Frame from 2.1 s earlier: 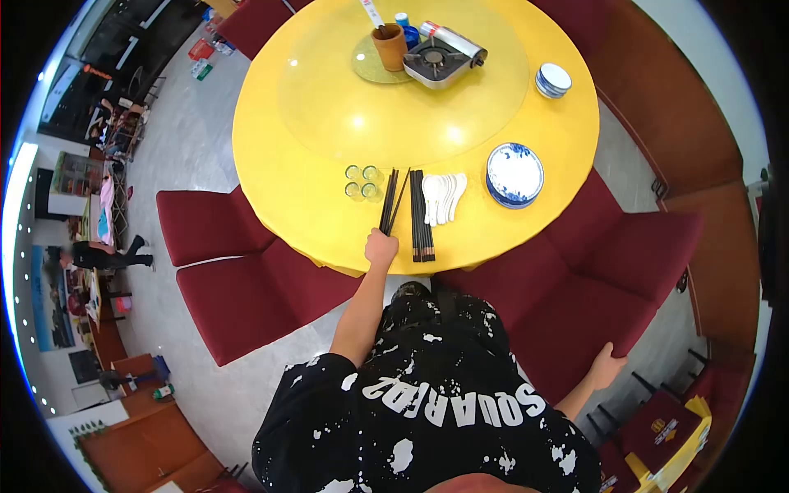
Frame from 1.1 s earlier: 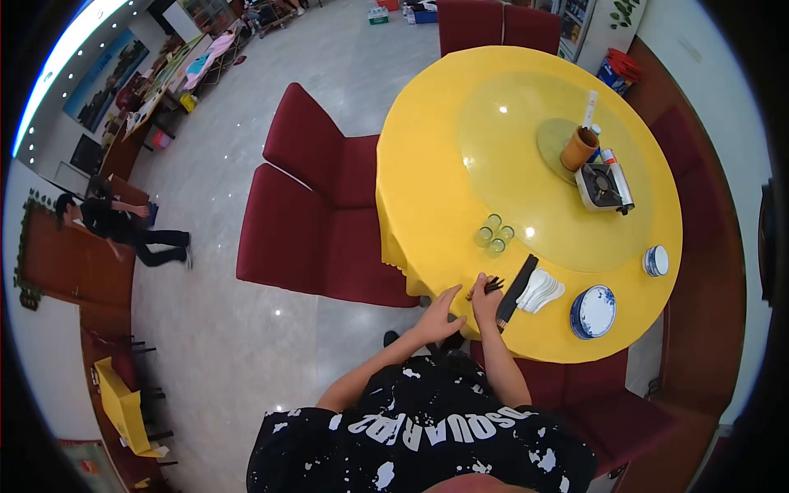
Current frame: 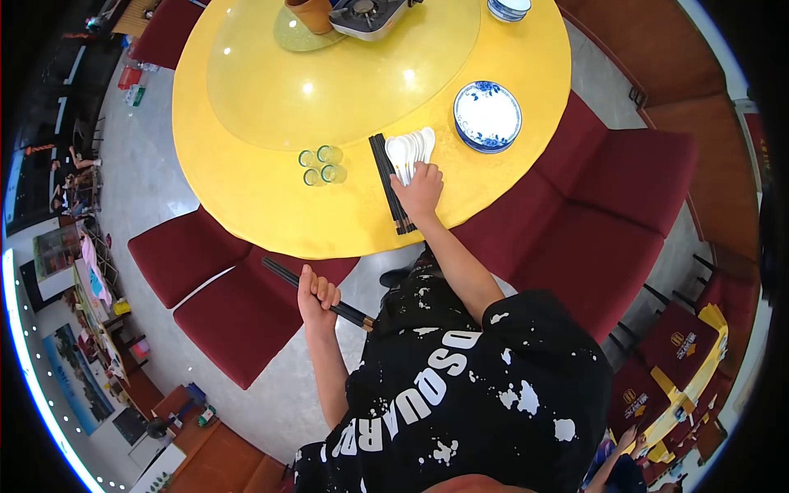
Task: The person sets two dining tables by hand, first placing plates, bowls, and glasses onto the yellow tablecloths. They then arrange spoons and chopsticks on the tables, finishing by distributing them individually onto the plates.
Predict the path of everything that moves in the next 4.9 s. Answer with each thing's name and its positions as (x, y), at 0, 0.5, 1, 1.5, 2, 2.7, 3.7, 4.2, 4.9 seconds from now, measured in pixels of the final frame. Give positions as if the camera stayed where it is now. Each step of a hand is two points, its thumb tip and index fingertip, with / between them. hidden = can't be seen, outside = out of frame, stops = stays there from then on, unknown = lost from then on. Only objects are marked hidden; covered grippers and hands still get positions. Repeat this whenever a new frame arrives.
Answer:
bundle of black chopsticks: (318, 293) (320, 299) (314, 301) (313, 311) (318, 312) (323, 309) (276, 376) (296, 482) outside
bunch of white ceramic spoons: (402, 155) (401, 155) (402, 156) (408, 155) (405, 154) (398, 157) (289, 350) (299, 469) outside
left hand: (303, 266)/(312, 290) (302, 273)/(311, 295) (297, 276)/(305, 298) (294, 286)/(302, 307) (300, 287)/(307, 306) (303, 283)/(310, 302) (267, 372)/(269, 352) (293, 485)/(283, 468) outside
right hand: (400, 175)/(422, 163) (403, 180)/(416, 172) (402, 182)/(411, 180) (408, 185)/(420, 180) (399, 176)/(415, 178) (397, 175)/(410, 175) (296, 374)/(301, 367) (300, 476)/(309, 476) outside

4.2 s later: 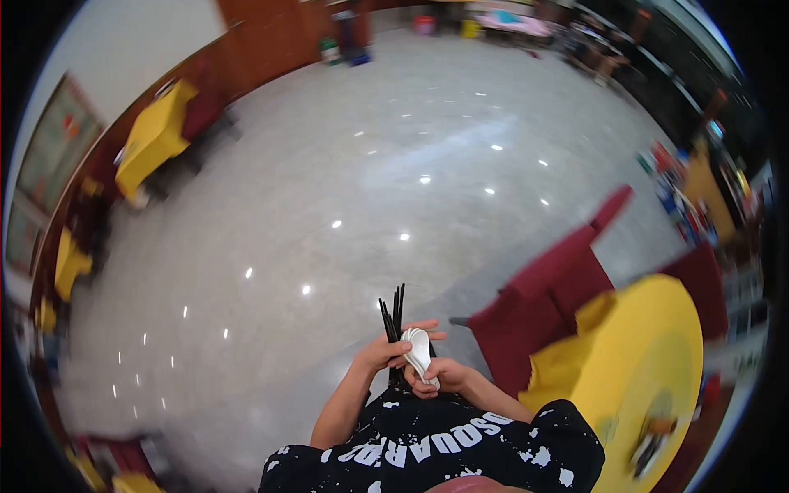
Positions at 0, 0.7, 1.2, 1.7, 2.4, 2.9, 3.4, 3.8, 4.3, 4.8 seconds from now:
bundle of black chopsticks: (394, 335) (157, 231) (128, 183) (116, 152) (137, 134) stops
bunch of white ceramic spoons: (418, 352) (183, 216) (192, 162) (147, 140) stops
left hand: (411, 348)/(435, 326) (163, 233)/(171, 232) (133, 187)/(138, 188) (120, 153)/(124, 154) (140, 135)/(140, 137) stops
right hand: (431, 375)/(416, 382) (175, 217)/(179, 222) (180, 167)/(181, 170) (141, 142)/(143, 144) (139, 128)/(140, 130) (144, 130)/(147, 130) (142, 133)/(145, 129) (141, 134)/(144, 129) (138, 136)/(140, 131) (137, 140)/(139, 139)

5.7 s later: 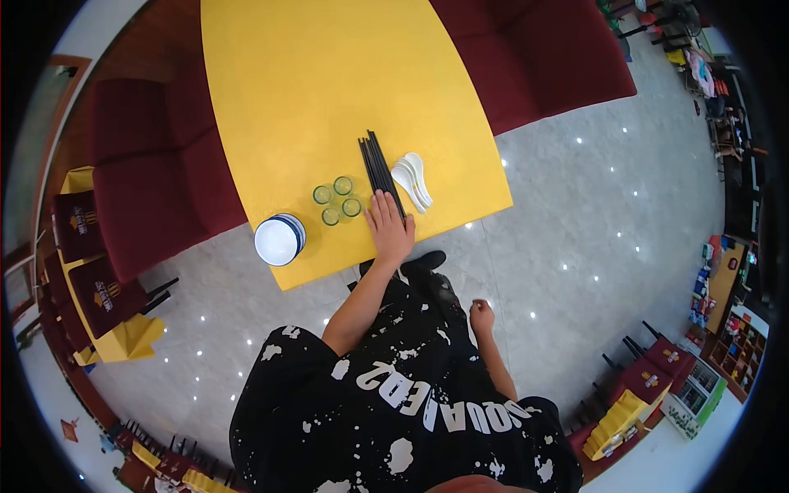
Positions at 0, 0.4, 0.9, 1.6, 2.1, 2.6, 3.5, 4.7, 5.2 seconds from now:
bundle of black chopsticks: (382, 180) (365, 175) stops
left hand: (411, 217)/(387, 194) (425, 240)/(409, 219) (499, 284)/(497, 276) (624, 349)/(622, 346) (602, 377)/(602, 375) (606, 414)/(605, 413) (605, 422)/(605, 421) (614, 450)/(616, 447) (613, 450)/(614, 446)
right hand: (475, 306)/(475, 303) (506, 336)/(503, 334) (529, 358)/(524, 355) (528, 379)/(526, 380) (567, 430)/(565, 427) (563, 439)/(561, 439) (593, 455)/(592, 453) (608, 453)/(607, 452) (609, 453)/(608, 452)

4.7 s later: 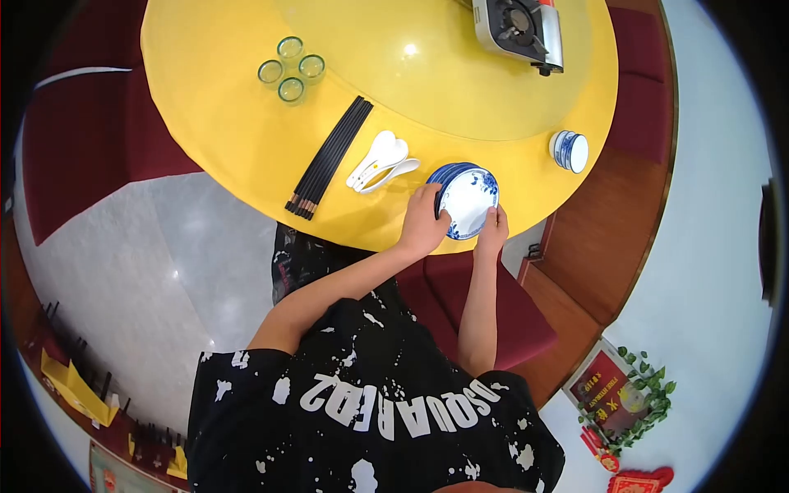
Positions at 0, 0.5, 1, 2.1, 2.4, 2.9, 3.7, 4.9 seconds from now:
blue-and-white floral plate: (469, 203) (468, 204) (468, 206) (207, 359) (86, 376) (84, 391) (77, 403) (70, 405)
left hand: (442, 211)/(438, 186) (452, 208)/(438, 187) (457, 206)/(442, 192) (192, 407)/(157, 383) (92, 407)/(67, 398) (90, 406)/(89, 408) (81, 412)/(83, 412) (73, 409)/(72, 405)
right hand: (493, 209)/(492, 204) (496, 208)/(494, 202) (498, 212)/(495, 201) (237, 305)/(206, 292) (73, 322)/(75, 333) (79, 372)/(87, 379) (72, 393)/(76, 394) (66, 396)/(67, 396)

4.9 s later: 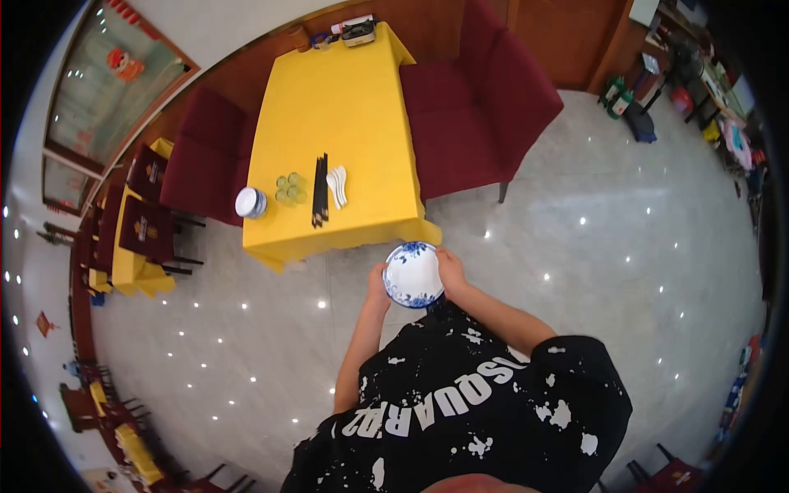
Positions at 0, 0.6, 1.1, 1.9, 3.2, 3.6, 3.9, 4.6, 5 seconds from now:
blue-and-white floral plate: (413, 275) (371, 170) (371, 167) (343, 152) (371, 168) (375, 127) stops
blue-and-white floral plate: hidden hidden hidden hidden hidden (375, 182) (367, 173) (279, 140) (275, 150)
blue-and-white floral plate: hidden hidden hidden hidden hidden hidden hidden (376, 182) (367, 157)
left hand: (385, 266)/(396, 261) (348, 179)/(355, 184) (353, 188)/(354, 189) (277, 208)/(279, 208) (333, 190)/(336, 196) (355, 182)/(352, 197) (344, 172)/(342, 185) (269, 147)/(274, 153) (260, 159)/(267, 165)
right hand: (437, 253)/(430, 252) (387, 155)/(388, 158) (393, 164)/(397, 164) (325, 165)/(325, 162) (386, 151)/(393, 154) (391, 120)/(396, 126) (390, 131)/(396, 143) (385, 171)/(393, 177) (375, 141)/(380, 147)

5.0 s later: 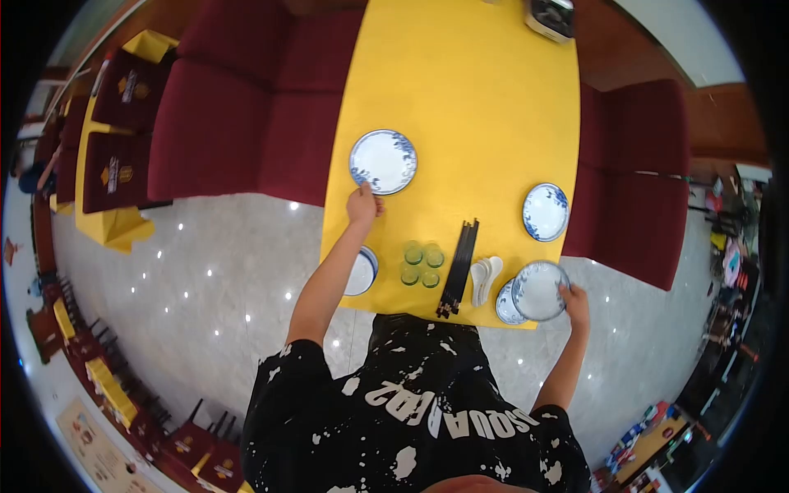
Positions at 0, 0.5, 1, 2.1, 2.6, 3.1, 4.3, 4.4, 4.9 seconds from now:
blue-and-white floral plate: (541, 291) (557, 119) (560, 111) (560, 111) (560, 111) (560, 111) (559, 97) (558, 90) (560, 89)
blue-and-white floral plate: (513, 303) (513, 303) (513, 303) (435, 97) (416, 70) (421, 67) (429, 52) stops
left hand: (363, 182)/(373, 193) (364, 178)/(364, 186) (366, 173)/(363, 183) (354, 173)/(357, 184) (341, 171)/(345, 178) (450, 85)/(434, 51) (569, 122)/(565, 86) (567, 114)/(563, 78) (572, 119)/(566, 78)
right hand: (561, 286)/(560, 290) (555, 132)/(552, 131) (553, 262)/(564, 263) (459, 101)/(459, 105) (469, 116)/(478, 112) (503, 145)/(517, 130) (508, 147)/(520, 134) stops

